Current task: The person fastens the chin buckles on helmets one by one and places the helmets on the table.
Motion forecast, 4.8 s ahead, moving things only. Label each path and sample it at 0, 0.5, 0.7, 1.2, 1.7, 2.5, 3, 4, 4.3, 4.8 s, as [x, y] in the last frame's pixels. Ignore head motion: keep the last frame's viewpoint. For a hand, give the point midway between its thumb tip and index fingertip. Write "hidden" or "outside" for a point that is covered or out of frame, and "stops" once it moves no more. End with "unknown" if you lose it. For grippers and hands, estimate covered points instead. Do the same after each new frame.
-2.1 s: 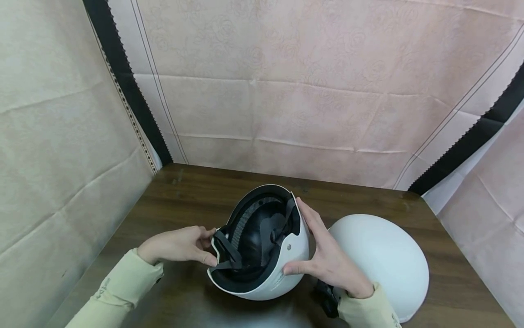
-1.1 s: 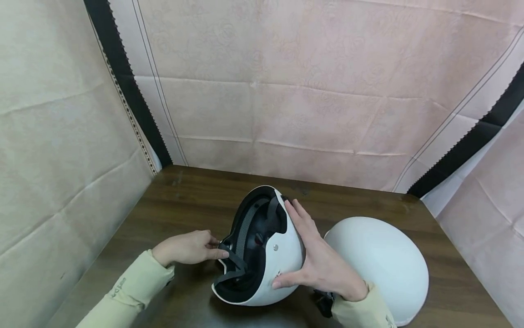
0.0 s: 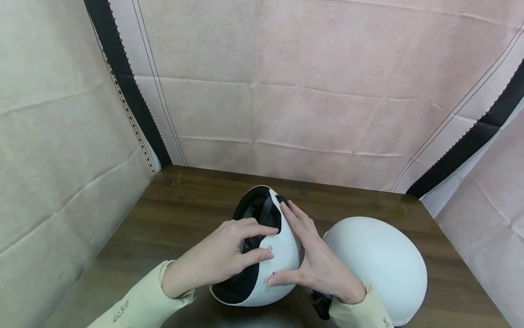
left hand: [274, 244] [267, 246] [267, 247] [260, 249] [251, 249] [257, 232] [252, 231] [247, 231] [244, 231] [249, 231]
right hand: [276, 239] [285, 236] [286, 236] [287, 239] [281, 239] [280, 238] [283, 241] [280, 240] [277, 240] [276, 241]

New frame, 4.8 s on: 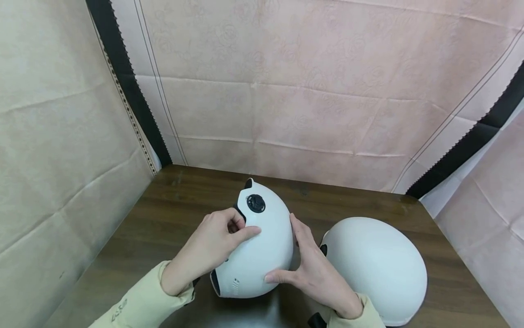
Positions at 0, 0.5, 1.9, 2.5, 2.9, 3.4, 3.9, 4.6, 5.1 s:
white helmet: [254, 241] [253, 240] [246, 238] [243, 237] [243, 237] [244, 240] [245, 233] stops
left hand: [249, 231] [247, 231] [231, 222] [228, 220] [229, 218] [230, 218] [224, 213] [227, 213] [233, 214]
right hand: [277, 241] [279, 241] [282, 231] [283, 227] [279, 224] [277, 234] stops

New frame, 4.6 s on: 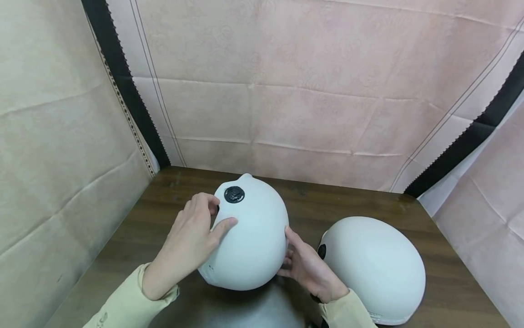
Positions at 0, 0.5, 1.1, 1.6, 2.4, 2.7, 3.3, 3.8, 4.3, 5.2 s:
white helmet: [244, 234] [243, 233] [242, 234] [241, 235] [238, 240] [237, 241] [236, 242] [240, 240] [243, 243] [243, 249]
left hand: [225, 214] [230, 215] [229, 218] [234, 216] [236, 218] [234, 218] [229, 216] stops

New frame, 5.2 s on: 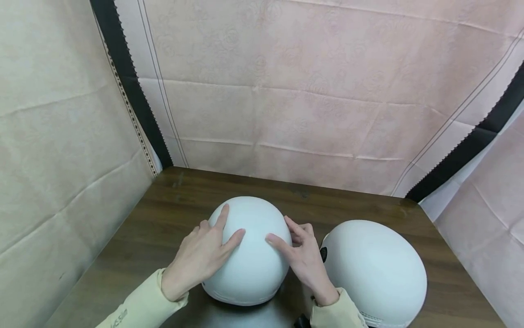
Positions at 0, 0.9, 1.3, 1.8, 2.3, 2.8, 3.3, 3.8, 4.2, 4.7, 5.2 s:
left hand: [233, 218] [231, 219] [231, 218] [230, 217] [229, 218] [228, 220] [230, 219] [237, 214] [296, 214] [342, 242] [349, 249]
right hand: [276, 226] [273, 224] [273, 224] [271, 224] [271, 225] [271, 226] [285, 230] [318, 228] [354, 228] [412, 240] [424, 251]

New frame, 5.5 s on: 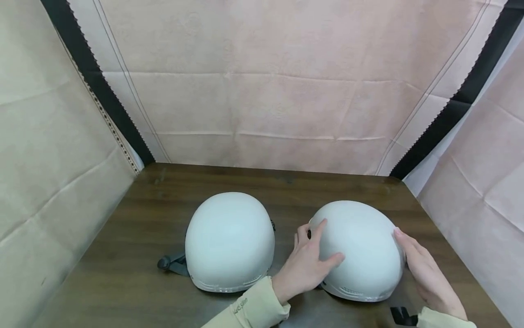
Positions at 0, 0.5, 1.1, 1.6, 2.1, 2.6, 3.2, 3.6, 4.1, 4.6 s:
right hand: [395, 231] [397, 241] [395, 241] [395, 238] [398, 235] [395, 231] [396, 227] [393, 225] [389, 224] [385, 227]

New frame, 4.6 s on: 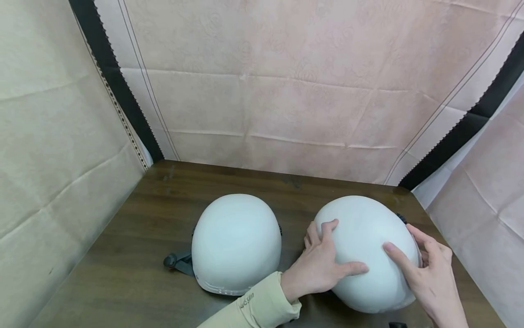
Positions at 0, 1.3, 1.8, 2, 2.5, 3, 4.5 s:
white helmet: [367, 253] [368, 250] [366, 247] [364, 247] [365, 246] [361, 245] [340, 235]
left hand: [350, 241] [355, 237] [357, 238] [354, 240] [356, 242] [349, 239] [323, 223]
right hand: [397, 237] [391, 236] [387, 239] [384, 241] [378, 248] [381, 237] [361, 242]

